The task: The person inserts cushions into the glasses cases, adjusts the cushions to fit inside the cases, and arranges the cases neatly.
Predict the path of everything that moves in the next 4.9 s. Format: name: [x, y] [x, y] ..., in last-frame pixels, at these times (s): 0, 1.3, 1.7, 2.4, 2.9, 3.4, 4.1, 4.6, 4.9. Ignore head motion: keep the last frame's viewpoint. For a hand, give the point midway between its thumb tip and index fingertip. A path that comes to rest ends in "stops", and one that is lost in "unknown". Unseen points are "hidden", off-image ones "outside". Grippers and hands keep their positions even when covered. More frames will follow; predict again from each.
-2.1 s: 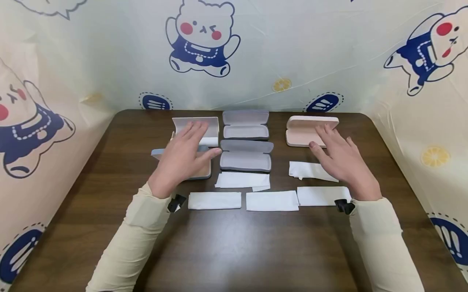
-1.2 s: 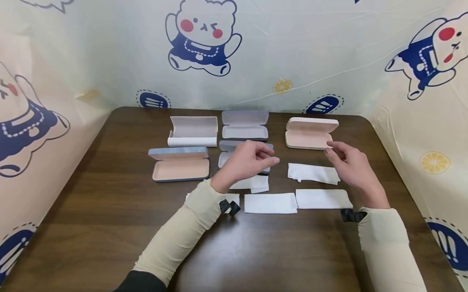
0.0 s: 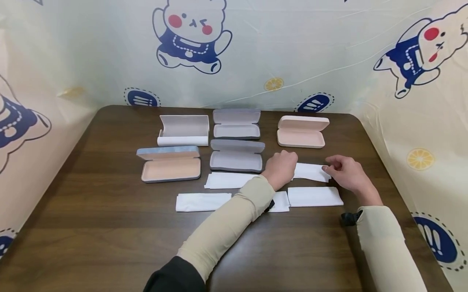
folded white cloth: [310, 172] [315, 162] [313, 152] [306, 137] stops
left hand: [285, 168] [290, 155] [289, 146] [284, 130] [281, 128] [278, 130] [274, 128] [280, 122] [279, 122]
right hand: [318, 165] [327, 160] [325, 147] [319, 132] [316, 133] [314, 133] [320, 132] [324, 121] [321, 123]

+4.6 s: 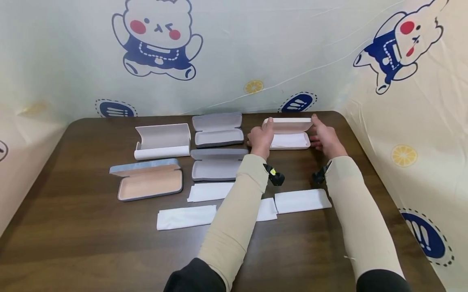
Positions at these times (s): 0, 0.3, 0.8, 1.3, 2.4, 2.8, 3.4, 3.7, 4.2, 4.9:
left hand: [262, 126] [261, 125] [264, 126] [260, 127] [260, 131] [262, 134] [273, 136] [284, 151] [286, 176] [287, 188]
right hand: [307, 122] [305, 124] [302, 124] [302, 127] [303, 130] [303, 132] [312, 136] [314, 147] [317, 169] [322, 178]

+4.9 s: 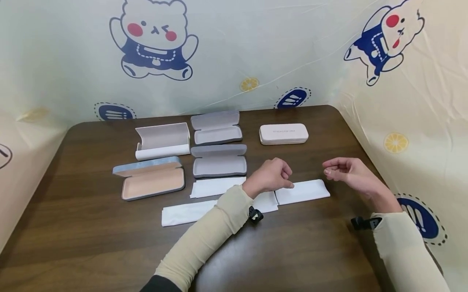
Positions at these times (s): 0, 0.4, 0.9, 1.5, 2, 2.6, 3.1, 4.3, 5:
folded white cloth: [302, 191] [302, 192] [302, 192] [303, 181] [293, 170] [270, 162] [261, 158] [225, 165] [220, 164]
left hand: [285, 181] [275, 191] [274, 191] [278, 182] [268, 167] [244, 158] [235, 156] [198, 161] [191, 162]
right hand: [318, 169] [311, 181] [312, 186] [315, 175] [307, 168] [284, 160] [275, 158] [241, 161] [233, 161]

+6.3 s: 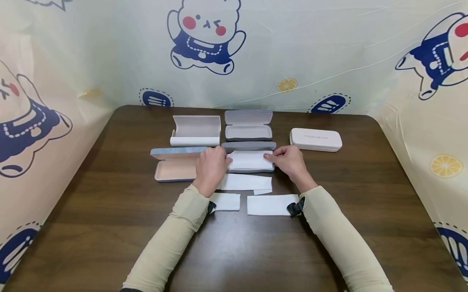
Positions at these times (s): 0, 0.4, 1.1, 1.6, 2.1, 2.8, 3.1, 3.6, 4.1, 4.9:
gray glasses case: [249, 152] [249, 152] [244, 154] [244, 157] [245, 159] [248, 161] stops
folded white cloth: [246, 182] [246, 182] [246, 182] [246, 182] [246, 182] [246, 182] [246, 182] [245, 180] [247, 182] [251, 162]
left hand: [221, 161] [213, 162] [215, 151] [219, 156] [219, 162] [218, 167] [216, 173] [213, 182] [214, 183] [221, 158]
right hand: [262, 157] [265, 157] [264, 143] [263, 148] [263, 151] [265, 158] [271, 161] [267, 180] [264, 184] [270, 160]

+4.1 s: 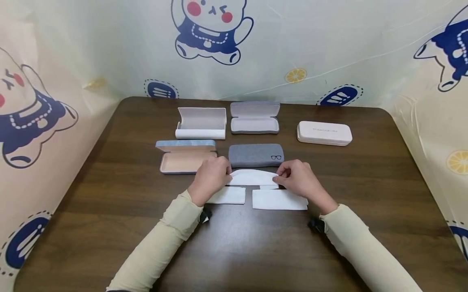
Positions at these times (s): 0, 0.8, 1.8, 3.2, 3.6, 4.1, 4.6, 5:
folded white cloth: [253, 178] [257, 156] [253, 119] [254, 124] stops
left hand: [219, 177] [227, 152] [222, 117] [226, 118] [229, 122] [221, 112] [225, 106] [225, 106]
right hand: [270, 179] [277, 155] [267, 117] [267, 124] [267, 125] [277, 117] [271, 105] [271, 105]

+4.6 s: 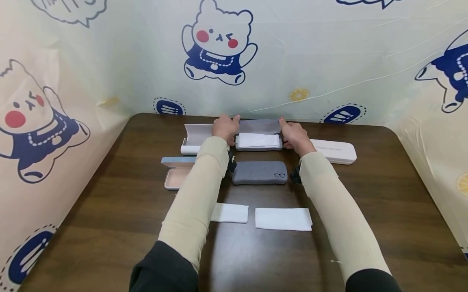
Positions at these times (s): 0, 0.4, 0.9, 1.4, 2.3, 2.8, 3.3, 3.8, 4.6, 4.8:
left hand: [230, 122] [230, 122] [232, 128] [235, 137] [244, 134] [254, 156] [260, 185] [251, 209] [254, 213] [255, 212]
right hand: [275, 122] [275, 121] [274, 124] [275, 136] [282, 133] [290, 155] [294, 182] [296, 202] [301, 214] [302, 213]

